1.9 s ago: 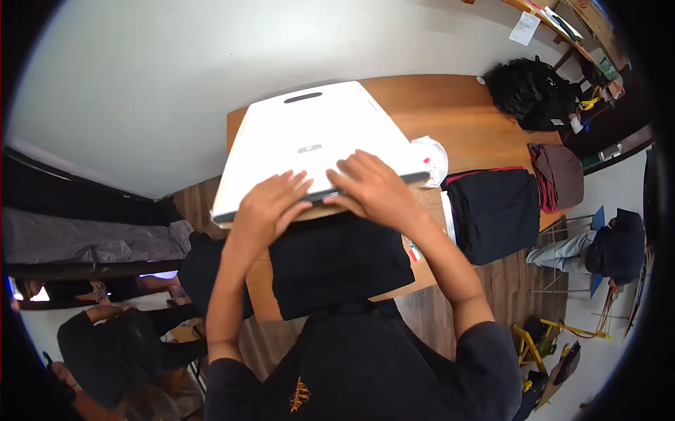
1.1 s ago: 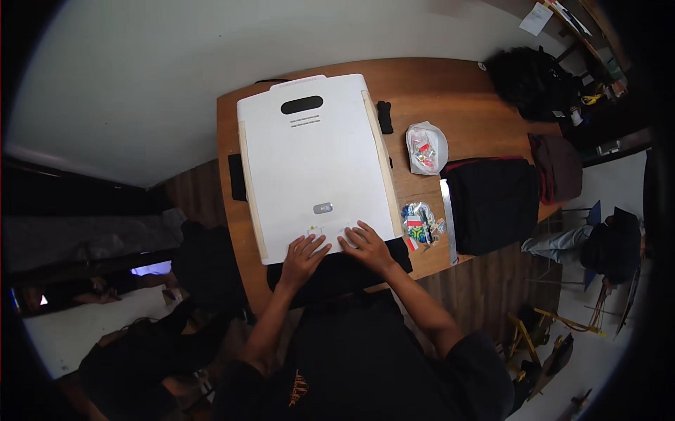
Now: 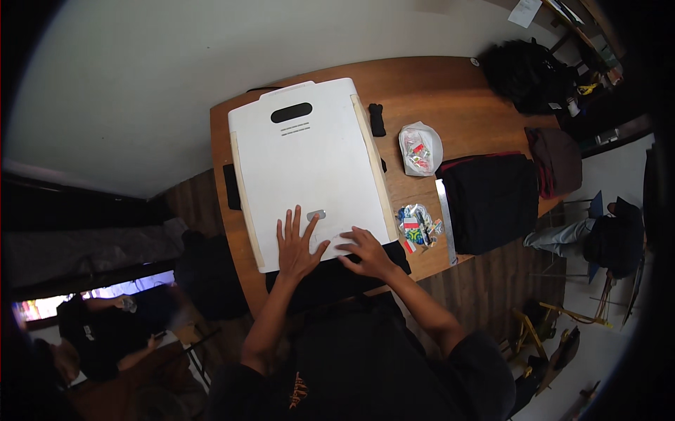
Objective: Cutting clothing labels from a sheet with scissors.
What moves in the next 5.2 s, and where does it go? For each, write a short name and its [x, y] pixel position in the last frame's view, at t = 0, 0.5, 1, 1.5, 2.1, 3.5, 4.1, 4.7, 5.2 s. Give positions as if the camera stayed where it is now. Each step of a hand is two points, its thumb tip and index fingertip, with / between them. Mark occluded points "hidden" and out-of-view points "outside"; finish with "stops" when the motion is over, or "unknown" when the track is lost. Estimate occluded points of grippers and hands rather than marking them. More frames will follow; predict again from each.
white plastic bag of scraps: [420, 149] [420, 149] [430, 153] [347, 197] [329, 206] stops
black-handled scissors: [423, 227] [423, 227] [423, 227] [423, 227] [423, 227] [436, 240] [420, 235] [423, 232] [373, 244]
red and white flag label: [410, 224] [410, 224] [410, 224] [410, 224] [410, 224] hidden [409, 233] [415, 230] [364, 236]
right hand: [339, 255]/[336, 243] [420, 169]/[410, 179] [424, 178]/[420, 176] [364, 232]/[363, 230] [391, 244]/[393, 265] [425, 241]/[433, 239] [409, 234]/[414, 222] [409, 231]/[416, 221] [360, 244]/[363, 229]

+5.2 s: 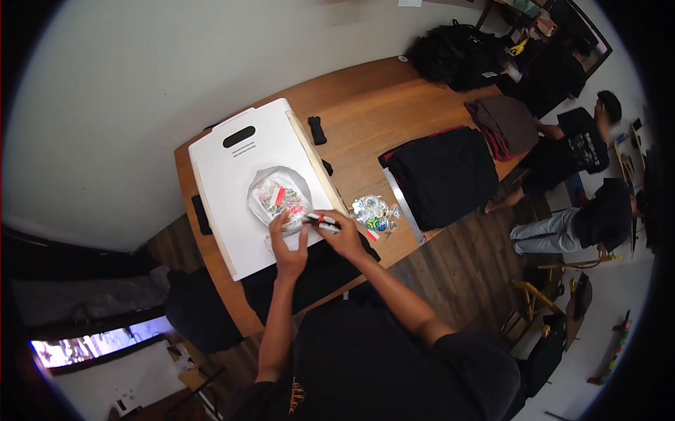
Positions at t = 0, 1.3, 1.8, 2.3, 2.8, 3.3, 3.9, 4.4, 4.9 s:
black-handled scissors: [323, 222] [325, 213] [295, 225] stops
red and white flag label: [313, 218] [286, 214] [279, 216] [276, 218] [276, 218] [276, 219] [277, 220] [275, 220] hidden
left hand: [298, 226]/[281, 209] [278, 221]/[273, 210] [271, 221]/[266, 206] stops
right hand: [312, 226]/[311, 212] [324, 198]/[318, 205] [305, 230]/[295, 242] stops

